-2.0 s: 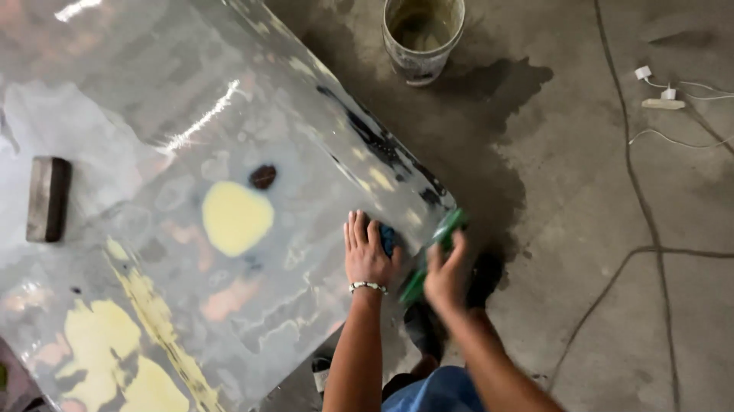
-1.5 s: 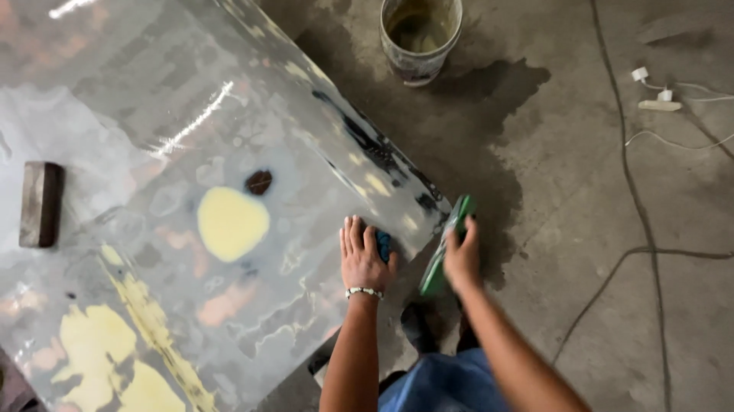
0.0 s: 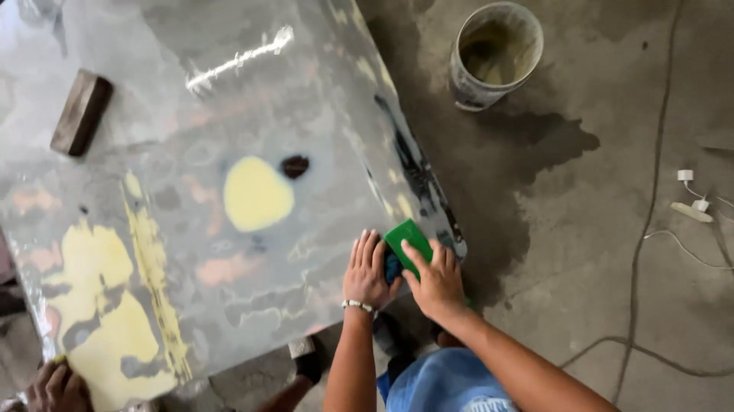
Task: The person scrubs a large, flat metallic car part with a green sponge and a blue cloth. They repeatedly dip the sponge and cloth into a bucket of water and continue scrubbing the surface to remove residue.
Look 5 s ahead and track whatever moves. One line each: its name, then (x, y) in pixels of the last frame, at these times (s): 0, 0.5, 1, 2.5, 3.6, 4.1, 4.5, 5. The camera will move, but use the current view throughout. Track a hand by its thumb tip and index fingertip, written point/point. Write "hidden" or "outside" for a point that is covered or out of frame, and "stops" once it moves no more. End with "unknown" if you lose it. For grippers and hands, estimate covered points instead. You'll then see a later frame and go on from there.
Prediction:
green sanding sponge block: (422, 263) (417, 254) (415, 219) (401, 235) (398, 206) (402, 197) (402, 179) (406, 184)
blue cloth: (390, 267) (389, 272) (388, 272) (386, 277) (396, 285) (386, 229) (391, 227) (393, 225)
left hand: (399, 280)/(383, 243) (395, 280)/(377, 237) (394, 282)/(379, 242) (396, 294)/(379, 253) (401, 296)/(387, 259) (399, 238)/(371, 210) (400, 229)/(377, 207) (402, 225)/(376, 203)
right hand: (406, 273)/(405, 241) (400, 261)/(400, 230) (395, 215)/(399, 186) (384, 236)/(381, 205) (379, 206)/(379, 175) (385, 198)/(383, 168) (384, 180)/(382, 150) (390, 196)/(381, 165)

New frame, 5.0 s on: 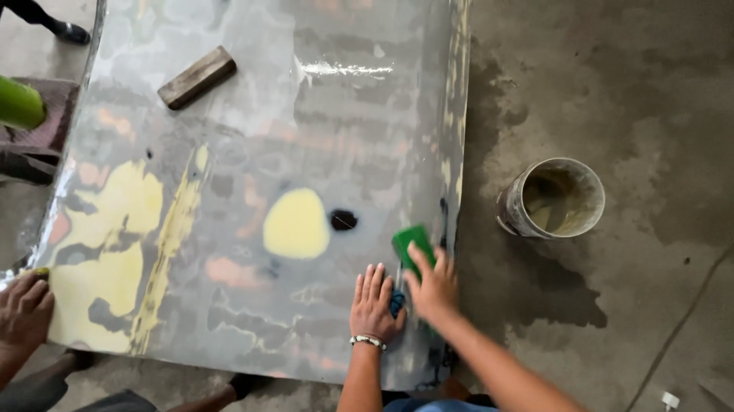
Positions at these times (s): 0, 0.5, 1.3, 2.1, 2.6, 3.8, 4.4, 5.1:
green sanding sponge block: (424, 272) (423, 275) (435, 255) (439, 249) (432, 290) (426, 320) (436, 351) (475, 352)
blue cloth: (395, 302) (395, 297) (397, 299) (395, 301) (389, 298) (388, 292) (391, 346) (419, 335)
left hand: (403, 305)/(390, 275) (403, 307)/(389, 275) (403, 302)/(390, 273) (401, 304)/(388, 274) (395, 301)/(382, 270) (395, 297)/(384, 263) (401, 357)/(401, 328) (442, 355)/(452, 343)
right hand: (406, 275)/(412, 245) (404, 280)/(409, 250) (418, 249)/(428, 221) (421, 239)/(433, 214) (418, 284)/(428, 258) (411, 313)/(426, 288) (425, 339)/(443, 317) (489, 338)/(497, 329)

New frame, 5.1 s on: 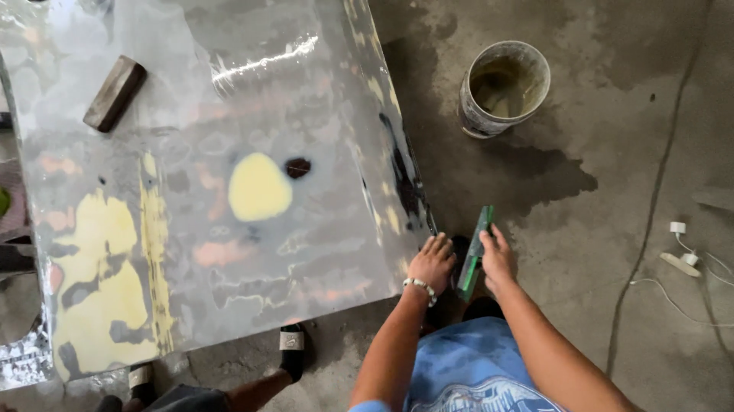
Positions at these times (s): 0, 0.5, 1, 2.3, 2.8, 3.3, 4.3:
green sanding sponge block: (476, 252) (428, 267) (407, 244) (498, 250) (559, 153) (537, 113) (480, 60)
blue cloth: (409, 244) (423, 223) (439, 234) (351, 285) (366, 263) (390, 203) (445, 58)
left hand: (446, 265)/(452, 250) (441, 217)/(424, 227) (455, 242)/(439, 240) (367, 287)/(335, 273) (378, 258)/(344, 261) (395, 196)/(364, 193) (447, 56)/(439, 57)
right hand: (483, 233)/(489, 224) (427, 237)/(423, 225) (397, 232)/(389, 231) (493, 225)/(481, 226) (555, 123)/(541, 144) (528, 87)/(525, 109) (463, 45)/(468, 44)

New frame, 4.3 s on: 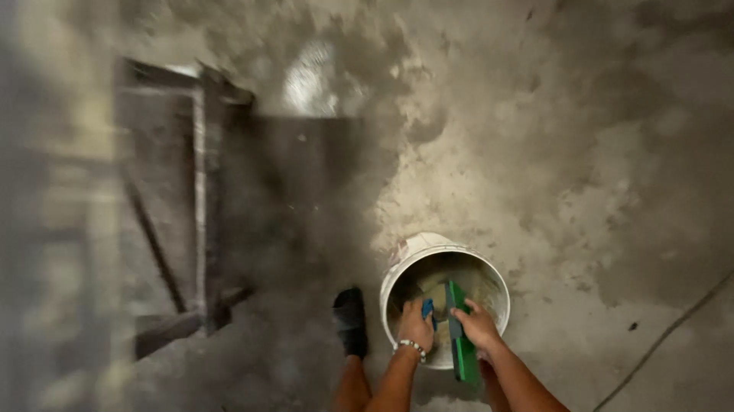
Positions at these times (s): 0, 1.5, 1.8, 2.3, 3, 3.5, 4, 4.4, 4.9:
green sanding sponge block: (462, 331) (451, 299) (378, 155) (365, 127) (397, 60) (391, 31) (380, 13) (374, 23) (364, 20)
blue cloth: (428, 311) (428, 285) (343, 165) (333, 154) (364, 154) (364, 151) (380, 62) (364, 63) (386, 48)
left hand: (428, 313)/(425, 303) (435, 286)/(428, 278) (353, 167)/(314, 151) (355, 159)/(329, 147) (369, 151)/(336, 144) (363, 148)/(336, 152) (378, 61)/(356, 66) (366, 58)/(347, 64) (380, 50)/(364, 55)
right hand: (452, 309)/(466, 300) (459, 288)/(451, 288) (375, 161)/(381, 141) (358, 153)/(354, 130) (381, 89)/(366, 82) (375, 55)/(360, 55) (365, 32)/(350, 42) (358, 38)/(350, 52) (347, 32)/(338, 46)

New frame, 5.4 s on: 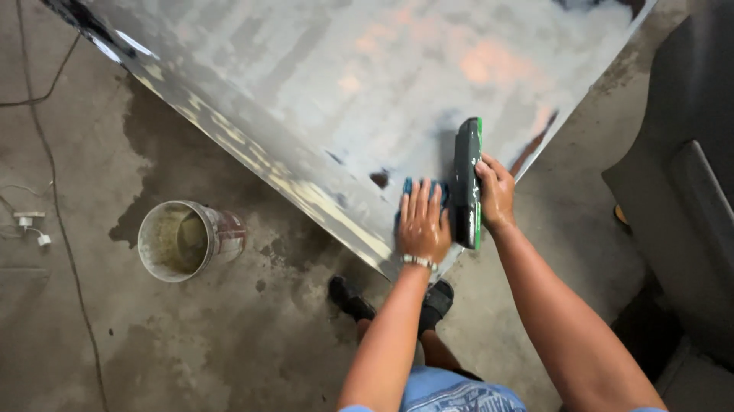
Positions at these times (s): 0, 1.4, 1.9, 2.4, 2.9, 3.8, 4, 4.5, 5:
green sanding sponge block: (468, 183) (426, 79) stops
blue cloth: (423, 201) (429, 201) (453, 199) (529, 108) (434, 179) (503, 118) (456, 176) (354, 205) (326, 190)
left hand: (444, 213)/(436, 186) (447, 217)/(436, 189) (438, 192)/(444, 174) (414, 190)/(400, 163) (413, 194)/(400, 168) (390, 180)/(377, 164) (384, 179)/(371, 164) (342, 232)/(320, 219) (345, 236)/(323, 225)
right hand: (480, 166)/(473, 153) (444, 180)/(456, 140) (451, 209)/(465, 182) (536, 114)/(537, 87) (441, 192)/(446, 163) (500, 128)/(510, 112) (458, 194)/(461, 169) (353, 214)/(344, 187) (326, 205)/(317, 175)

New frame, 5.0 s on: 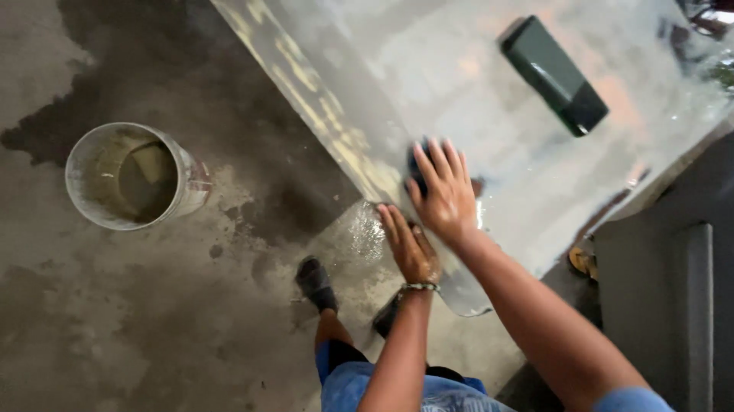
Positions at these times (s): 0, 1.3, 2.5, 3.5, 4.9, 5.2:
green sanding sponge block: (554, 76) (554, 76) (554, 76) (576, 67) (529, 113) (507, 122)
blue cloth: (421, 166) (417, 277) (383, 106) hidden (519, 151) (519, 139)
left hand: (418, 226)/(389, 205) (397, 279)/(414, 261) (367, 177)/(355, 174) (572, 63)/(597, 36) (511, 128)/(511, 112) (504, 125)/(500, 104)
right hand: (410, 184)/(419, 145) (402, 311)/(391, 286) (367, 131)/(381, 88) (489, 138)/(517, 107) (499, 140)/(519, 119) (496, 150)/(514, 121)

